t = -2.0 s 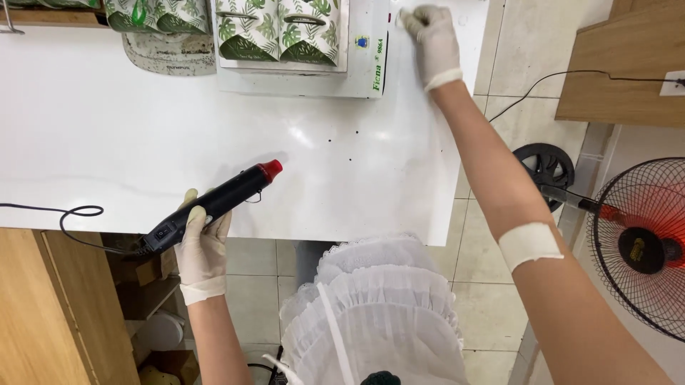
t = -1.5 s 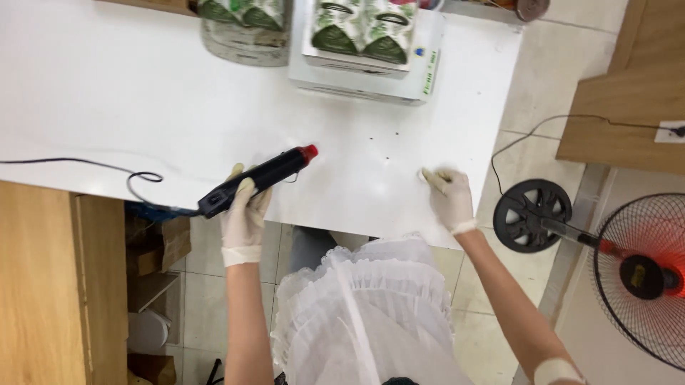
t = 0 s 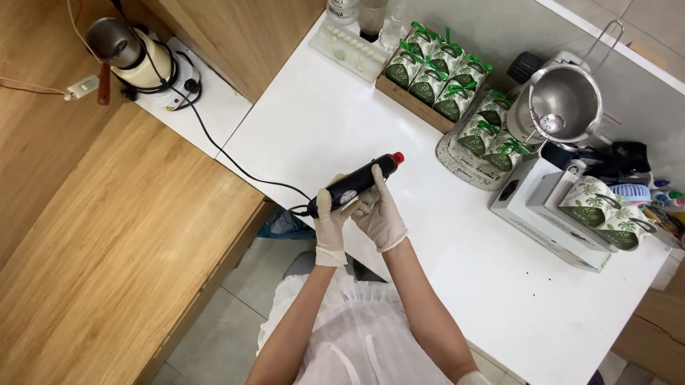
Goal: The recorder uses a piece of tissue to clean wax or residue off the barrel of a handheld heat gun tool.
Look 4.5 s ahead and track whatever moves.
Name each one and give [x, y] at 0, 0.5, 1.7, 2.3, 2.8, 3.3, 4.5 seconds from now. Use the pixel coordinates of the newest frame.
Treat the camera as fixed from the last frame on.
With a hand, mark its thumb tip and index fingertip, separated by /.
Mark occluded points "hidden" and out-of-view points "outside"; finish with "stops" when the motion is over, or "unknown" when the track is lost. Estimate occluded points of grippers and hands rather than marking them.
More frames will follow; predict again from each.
black heat gun with red nozzle: [355, 185] [324, 135] [344, 125] [340, 98] stops
white tissue: hidden [360, 174] [375, 123] [362, 115] [355, 121] [351, 123] [359, 99]
left hand: [322, 194]/[341, 180] [292, 133]/[310, 140] [312, 121]/[329, 140] [339, 112]/[343, 124] [351, 122]/[346, 119] [329, 126]/[347, 116] [354, 106]/[354, 100]
right hand: [380, 167]/[375, 191] [360, 174]/[357, 166] [374, 126]/[379, 121] [368, 122]/[372, 113] [364, 122]/[367, 115] [379, 116]/[380, 109] [364, 113]/[374, 102]

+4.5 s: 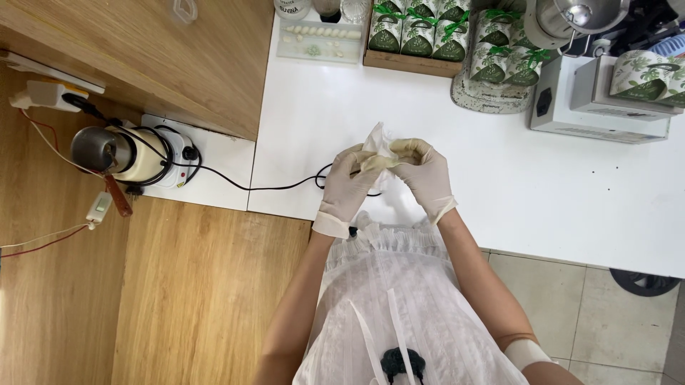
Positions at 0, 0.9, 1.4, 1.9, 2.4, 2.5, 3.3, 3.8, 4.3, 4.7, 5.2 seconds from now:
white tissue: [379, 153] [402, 169] [409, 155] [384, 141] [374, 141] [374, 141] [360, 138] [359, 133] [363, 112] [364, 131] [363, 140]
left hand: [380, 165]/[374, 155] [380, 176]/[384, 159] [393, 173]/[388, 140] [375, 174]/[363, 131] [356, 172]/[352, 140] [354, 172]/[350, 142] [332, 135]/[334, 130] [328, 113]/[329, 108] [352, 133]/[363, 145] [348, 136]/[357, 130] [349, 137]/[356, 120]
right hand: [390, 164]/[393, 147] [405, 149]/[396, 125] [426, 110]/[426, 94] [408, 150]/[423, 110] [403, 158]/[398, 134] [403, 160]/[400, 134] [388, 131]/[383, 130] [386, 114]/[383, 113] [382, 145]/[393, 138] [374, 181]/[375, 171] [403, 172]/[411, 140]

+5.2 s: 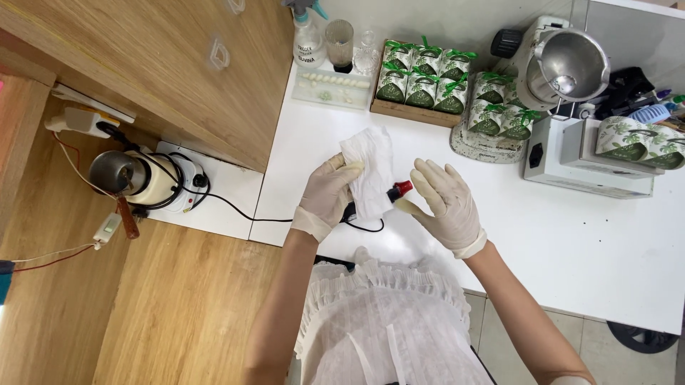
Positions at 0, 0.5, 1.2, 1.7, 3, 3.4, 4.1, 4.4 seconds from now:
white tissue: [369, 171] [380, 173] [380, 173] [389, 179] [452, 205] [423, 184] [411, 173] [410, 176]
left hand: [356, 168]/[364, 153] [368, 170]/[373, 154] [368, 171]/[370, 154] [382, 177]/[389, 177] [357, 219]/[338, 189] [362, 223]/[350, 210] [371, 231]/[355, 223] [355, 226]/[362, 233]
right hand: [404, 204]/[413, 173] [398, 201]/[391, 194] [397, 205]/[386, 191] [394, 178]/[396, 175] [457, 207]/[457, 205] [428, 185]/[427, 182] [417, 170]/[407, 178] [417, 171]/[407, 179]

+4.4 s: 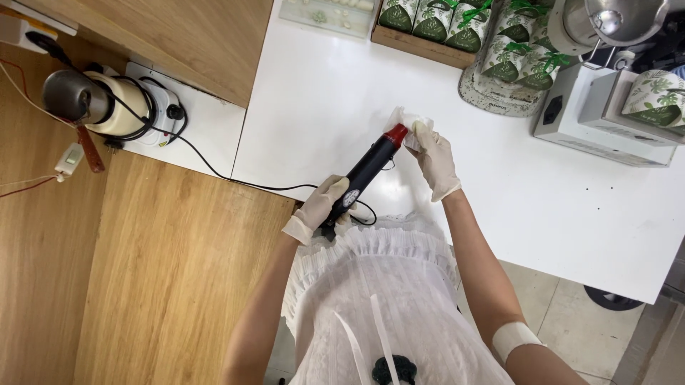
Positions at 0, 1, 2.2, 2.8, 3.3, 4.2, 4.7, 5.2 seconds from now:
black heat gun with red nozzle: [366, 171] [364, 201] [369, 159] [369, 186] [367, 177] [349, 158] [353, 154] [348, 156]
white tissue: [413, 128] [415, 142] [366, 150] [387, 127] [350, 205] [341, 164] [336, 174] [368, 151]
left hand: [345, 180]/[353, 187] [347, 254]/[372, 218] [342, 157]/[364, 191] [328, 179]/[374, 168] [321, 183]/[361, 177] [305, 161]/[349, 186] [321, 168]/[343, 176] [328, 148]/[353, 159]
right hand: [422, 124]/[409, 132] [432, 141]/[414, 140] [379, 167]/[352, 152] [400, 151]/[374, 137] [376, 224]/[338, 207] [357, 180]/[340, 158] [354, 188]/[333, 181] [387, 141]/[378, 132]

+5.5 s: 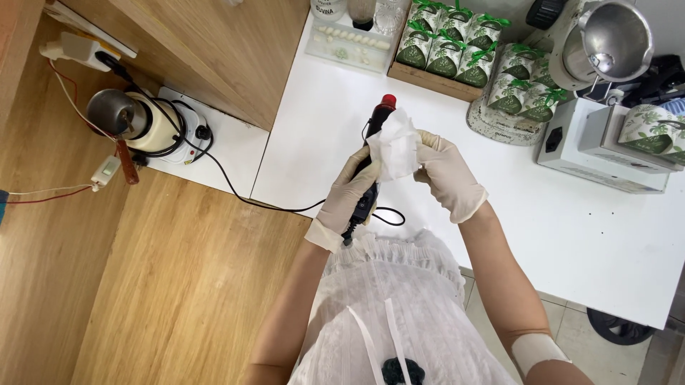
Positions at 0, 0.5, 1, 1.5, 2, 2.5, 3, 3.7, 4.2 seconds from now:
black heat gun with red nozzle: [368, 166] [366, 175] [359, 178] [374, 163] [379, 161] [350, 108] [378, 142] [386, 161] [394, 164]
white tissue: [394, 148] [386, 154] [371, 149] [363, 159] [380, 116] [363, 162] [434, 73] [428, 82] [435, 83]
left hand: [375, 166]/[378, 148] [380, 176]/[377, 173] [372, 171]/[372, 171] [383, 190]/[377, 172] [386, 212]/[368, 154] [355, 177]/[326, 119] [372, 212]/[378, 152] [371, 237]/[384, 155] [378, 241]/[384, 158]
right hand: [406, 141]/[398, 144] [396, 149]/[390, 152] [380, 163]/[387, 143] [376, 176]/[377, 158] [407, 144]/[385, 126] [376, 175]/[361, 166] [448, 92]/[445, 72] [446, 105]/[438, 91] [452, 110]/[444, 93]

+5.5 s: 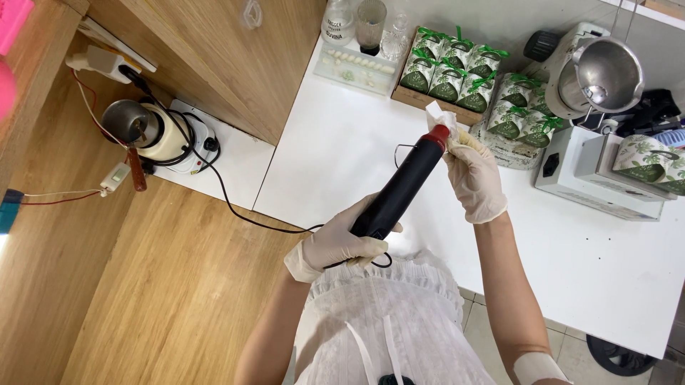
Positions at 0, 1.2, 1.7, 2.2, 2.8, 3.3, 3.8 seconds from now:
black heat gun with red nozzle: [401, 187] [408, 193] [391, 182] [387, 169] [389, 160] [376, 157] [381, 176]
white tissue: [442, 120] [447, 128] [395, 156] [364, 186] [384, 152] [351, 180] [381, 141]
left hand: [382, 247]/[397, 198] [406, 264]/[398, 192] [378, 239]/[368, 177] [371, 228]/[357, 176] [374, 220]/[364, 169] [344, 221]/[322, 171] [349, 225]/[335, 180]
right hand: [455, 146]/[449, 129] [457, 151]/[452, 132] [429, 174]/[401, 159] [389, 204]/[369, 192] [406, 175]/[384, 159] [384, 202]/[350, 187] [402, 167]/[375, 149]

